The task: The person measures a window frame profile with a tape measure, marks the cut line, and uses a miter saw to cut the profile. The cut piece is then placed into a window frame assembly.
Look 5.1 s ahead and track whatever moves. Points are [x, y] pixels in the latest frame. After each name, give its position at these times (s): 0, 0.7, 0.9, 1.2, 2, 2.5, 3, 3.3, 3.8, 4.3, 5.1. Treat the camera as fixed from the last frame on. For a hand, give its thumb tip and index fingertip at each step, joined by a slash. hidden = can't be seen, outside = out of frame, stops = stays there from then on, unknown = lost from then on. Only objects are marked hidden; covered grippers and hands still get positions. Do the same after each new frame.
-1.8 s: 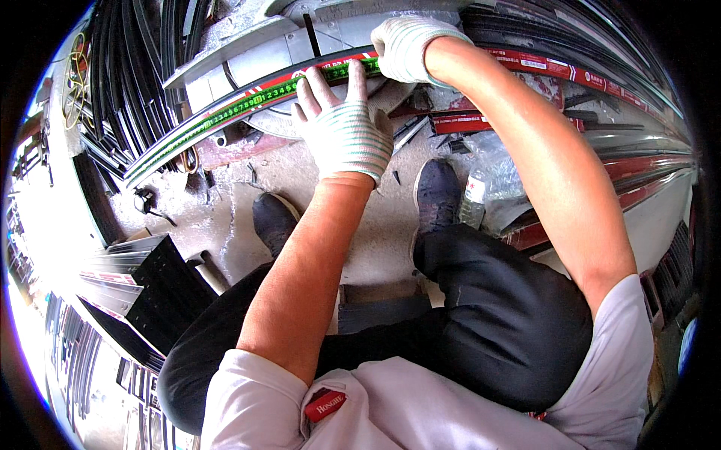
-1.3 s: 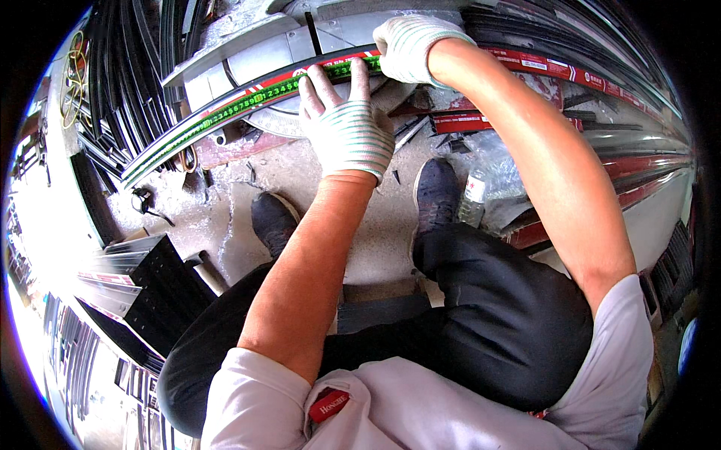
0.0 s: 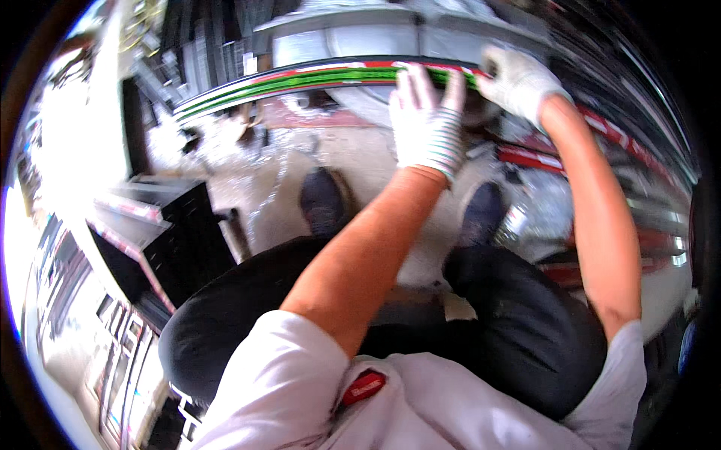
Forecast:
tape measure with green blade and black case: [349, 75] [431, 74] stops
long black frame profile with red label film: [437, 66] [467, 69] [473, 69] [466, 70] [467, 70] [470, 70] [471, 70] [472, 70] [470, 70] [443, 67] [438, 65]
white marker pen with blue end: [475, 154] [475, 154] [475, 154] [475, 154] [465, 167] [517, 131] [502, 127] [533, 118] [525, 51] [490, 47] [482, 54]
small translucent blue pen cap: hidden hidden hidden hidden [436, 188] [475, 136] [463, 133] stops
right hand: [481, 77]/[491, 69] [484, 158]/[487, 159] [464, 157]/[470, 157] [455, 148]/[467, 155] [452, 165]/[451, 167] [506, 131]/[501, 129] [472, 134]/[473, 125] [501, 121]/[503, 112] [495, 56]/[494, 55] [470, 53]/[470, 50] [467, 61]/[467, 58]

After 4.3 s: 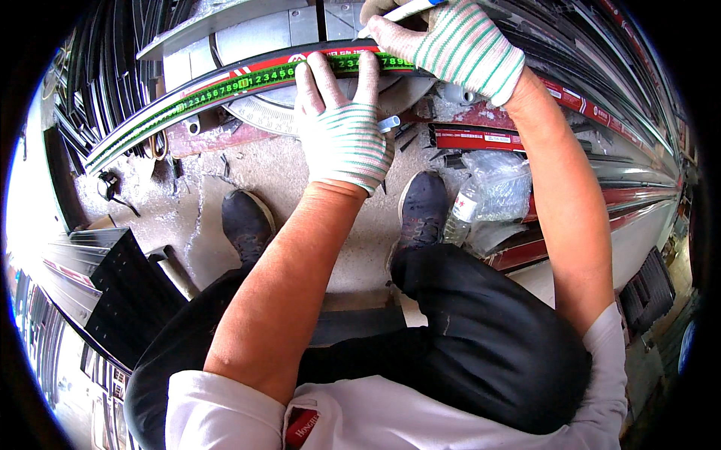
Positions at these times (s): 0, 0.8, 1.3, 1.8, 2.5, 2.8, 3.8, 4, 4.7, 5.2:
long black frame profile with red label film: [351, 49] [345, 49] [350, 47] [347, 48] [345, 49] [345, 49] [344, 49] [346, 48] [385, 47] [386, 47]
white marker pen with blue end: [403, 12] [393, 24] [401, 23] [397, 22] [397, 22] [396, 22] [397, 21] [399, 20] [485, 78] [450, 102]
right hand: [378, 25]/[379, 22] [374, 37]/[377, 33] [382, 35]/[384, 31] [376, 36]/[379, 32] [378, 35]/[378, 32] [377, 35]/[378, 30] [377, 34]/[378, 29] [380, 33]/[380, 28] [449, 71]/[446, 66] [419, 102]/[417, 99]

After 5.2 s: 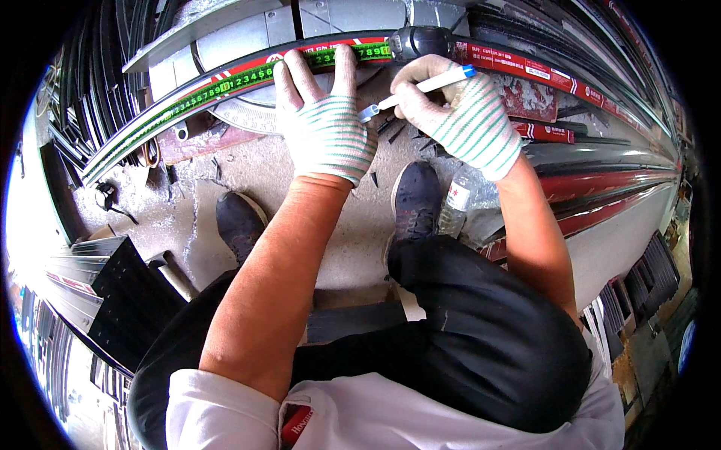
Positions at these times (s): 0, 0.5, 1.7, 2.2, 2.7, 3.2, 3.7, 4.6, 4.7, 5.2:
tape measure with green blade and black case: [320, 58] [315, 58] [317, 59] [344, 68] [301, 178] [296, 170] stops
long black frame profile with red label film: [363, 39] [360, 40] [360, 39] [352, 47] [345, 54] [345, 55] [348, 58] [339, 45] [334, 40] [316, 25]
white marker pen with blue end: [426, 87] [399, 89] [400, 150] [400, 150] [400, 150] [400, 150] [400, 150] hidden hidden hidden
small translucent blue pen cap: [368, 112] [362, 110] [379, 169] [379, 169] hidden hidden hidden hidden hidden hidden
left hand: [363, 115]/[346, 47] [357, 112]/[348, 48] [351, 112]/[343, 48] [327, 109]/[317, 51] [164, 128]/[146, 99] [148, 143]/[136, 111] [146, 135]/[143, 116] [138, 126]/[134, 111] [134, 123]/[132, 108] [134, 118]/[126, 99]
right hand: [397, 91]/[396, 88] [372, 87]/[373, 98] [419, 64]/[451, 8] [397, 84]/[402, 48] [378, 182]/[371, 148] [364, 174]/[364, 152] [476, 89]/[481, 51] [505, 64]/[500, 36] [502, 59]/[497, 31] [495, 39]/[484, 15]

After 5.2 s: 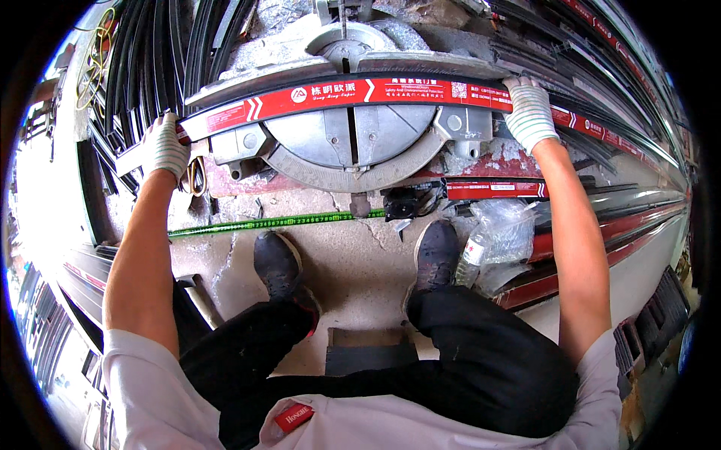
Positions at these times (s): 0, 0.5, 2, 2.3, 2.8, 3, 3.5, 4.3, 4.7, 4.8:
left hand: [183, 144]/[177, 123] [196, 130]/[202, 111] [196, 125]/[200, 108] [197, 127]/[200, 118] [197, 128]/[199, 118] [197, 128]/[201, 115] [199, 130]/[201, 109] stops
right hand: [513, 103]/[505, 80] [507, 107]/[505, 82] [482, 101]/[490, 61] [486, 98]/[495, 59] [504, 101]/[498, 79] [502, 101]/[496, 81] [503, 102]/[497, 79] [503, 101]/[495, 81] [503, 104]/[497, 81] [500, 109]/[499, 81]

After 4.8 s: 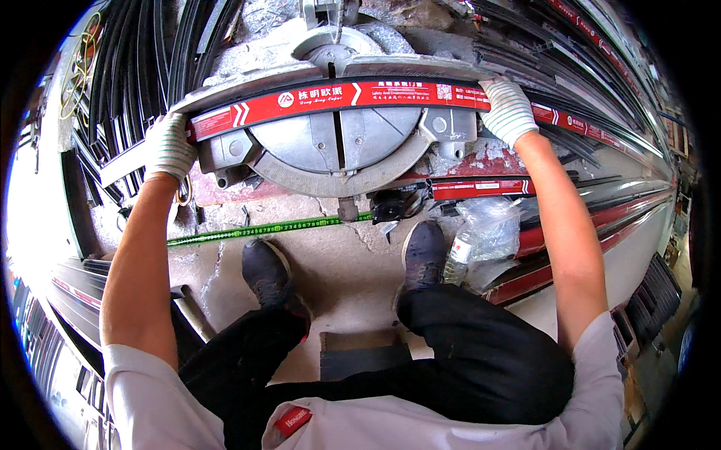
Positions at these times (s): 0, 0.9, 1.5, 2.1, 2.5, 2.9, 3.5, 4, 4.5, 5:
long black frame profile with red label film: [349, 92] [350, 93] [377, 86] [348, 90] [339, 89] stops
miter saw head with blue handle and white guard: [332, 11] [332, 11] hidden hidden [381, 110] [391, 115] stops
left hand: [184, 136]/[187, 117] [188, 130]/[189, 120] [196, 121]/[197, 113] [191, 126]/[192, 116] stops
right hand: [483, 109]/[482, 81] [499, 98]/[498, 50] unknown

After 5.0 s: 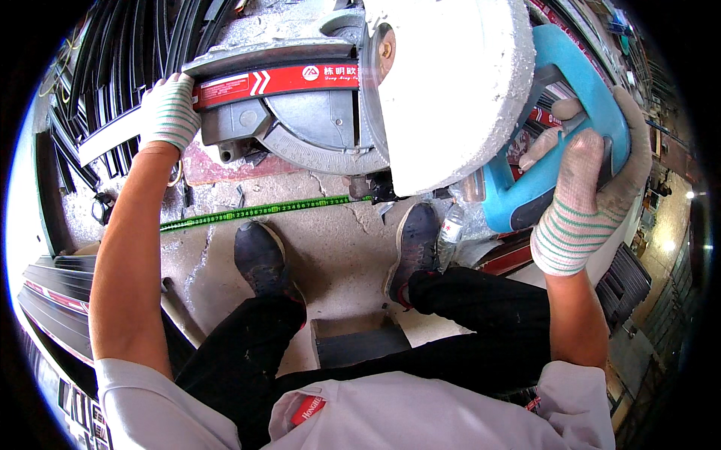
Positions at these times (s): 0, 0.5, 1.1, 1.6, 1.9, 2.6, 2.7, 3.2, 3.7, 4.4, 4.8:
long black frame profile with red label film: [342, 73] [344, 74] [345, 72] [345, 73] [344, 73] [341, 74] [342, 74] [334, 75] [279, 77] [326, 71] [330, 72]
miter saw head with blue handle and white guard: [467, 98] [465, 99] [473, 92] [470, 90] [464, 93] [462, 96] [461, 97] [461, 98] [535, 66] [471, 94] [465, 98]
right hand: [580, 140]/[609, 95] [580, 148]/[600, 95] [590, 122]/[610, 76] [590, 119]/[616, 79] [590, 129]/[612, 88] [574, 131]/[612, 96] [572, 130]/[612, 96] [568, 130]/[605, 98] [546, 131]/[608, 97] [548, 134]/[589, 99] [558, 134]/[600, 100]

